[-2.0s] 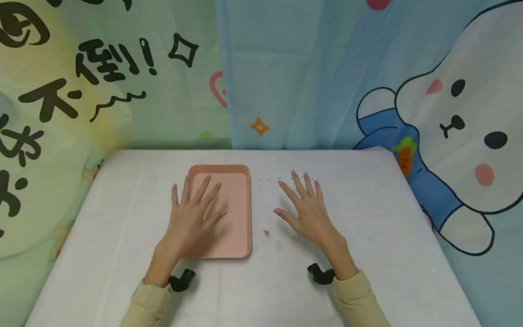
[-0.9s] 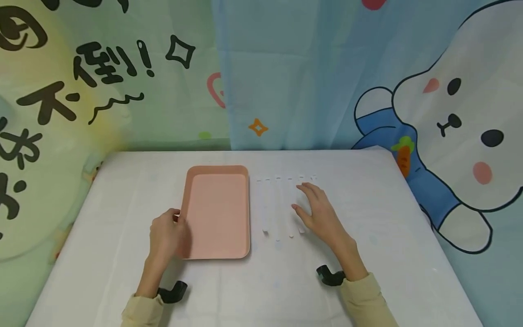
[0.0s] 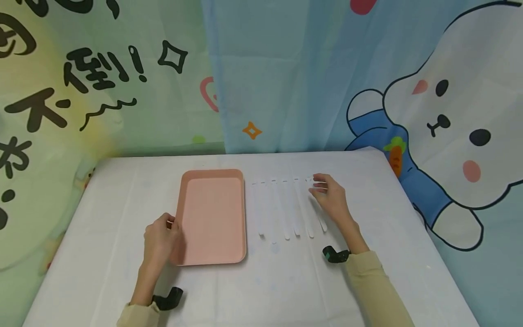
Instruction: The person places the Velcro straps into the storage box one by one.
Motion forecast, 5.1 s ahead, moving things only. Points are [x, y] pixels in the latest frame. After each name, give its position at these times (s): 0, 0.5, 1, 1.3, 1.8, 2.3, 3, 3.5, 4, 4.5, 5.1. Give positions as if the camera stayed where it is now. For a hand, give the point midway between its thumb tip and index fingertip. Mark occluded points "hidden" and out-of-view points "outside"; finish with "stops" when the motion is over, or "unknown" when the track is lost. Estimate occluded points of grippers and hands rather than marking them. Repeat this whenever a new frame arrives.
white Velcro strap: [316, 208] [316, 208] [316, 208] [316, 208] [316, 207] [317, 207] [318, 208] [307, 210] [294, 211] [281, 213] [267, 212]
right hand: [321, 182] [323, 177] [320, 174] [320, 175] [319, 176] [321, 172] [325, 168] [318, 169] [304, 170] [293, 170] [280, 170]

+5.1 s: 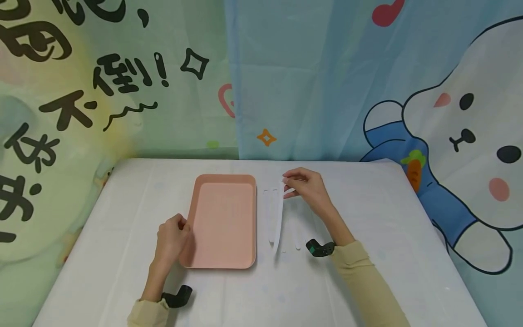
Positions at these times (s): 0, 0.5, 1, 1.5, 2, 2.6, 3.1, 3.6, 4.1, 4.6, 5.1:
white Velcro strap: [279, 219] [264, 219] [256, 216] [250, 213] [237, 212] [215, 215] [204, 214] [196, 214] stops
right hand: [294, 177] [278, 177] [266, 176] [257, 172] [248, 170] [229, 176] [222, 177] [215, 180] [212, 184] stops

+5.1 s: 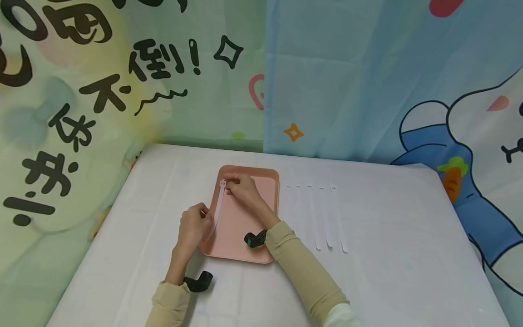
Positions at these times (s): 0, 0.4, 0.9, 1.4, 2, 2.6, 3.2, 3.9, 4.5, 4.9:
right hand: [238, 180] [241, 179] [258, 177] [275, 176] [301, 177] [317, 180] [342, 176] [350, 179] [349, 182] [348, 184]

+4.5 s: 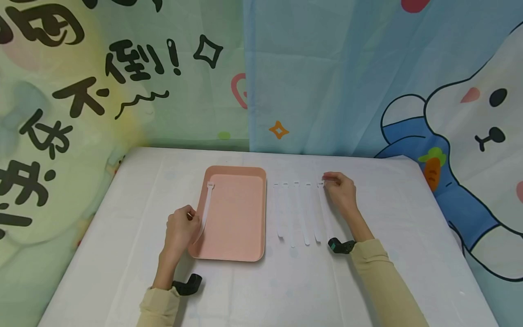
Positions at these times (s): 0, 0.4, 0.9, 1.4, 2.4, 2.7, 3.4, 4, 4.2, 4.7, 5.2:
white Velcro strap: [326, 214] [326, 214] [326, 215] [326, 213] [332, 209] [335, 209] [326, 208] [317, 205] [313, 202] [289, 201] [268, 201]
right hand: [335, 178] [334, 179] [333, 181] [333, 178] [345, 174] [346, 172] [338, 169] [325, 166] [321, 164] [304, 161] [284, 162]

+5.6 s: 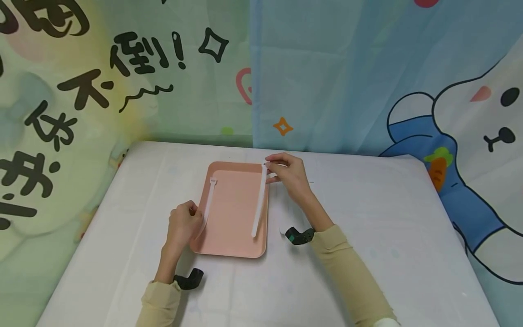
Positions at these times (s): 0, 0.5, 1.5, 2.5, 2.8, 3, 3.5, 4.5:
white Velcro strap: [260, 200] [248, 200] [223, 201] [215, 204] stops
right hand: [277, 162] [265, 164] [243, 166] [234, 170] [234, 171] [234, 171] [242, 168] [284, 169]

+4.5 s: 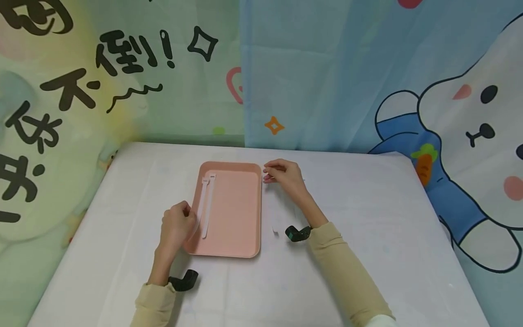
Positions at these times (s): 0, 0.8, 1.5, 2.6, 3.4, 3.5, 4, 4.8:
white Velcro strap: [307, 208] [307, 208] [307, 208] [311, 207] [298, 208] [292, 208] [270, 206] [233, 206]
right hand: [275, 167] [310, 170] [318, 177] [316, 175] [307, 172] [302, 171] [279, 168] [249, 170]

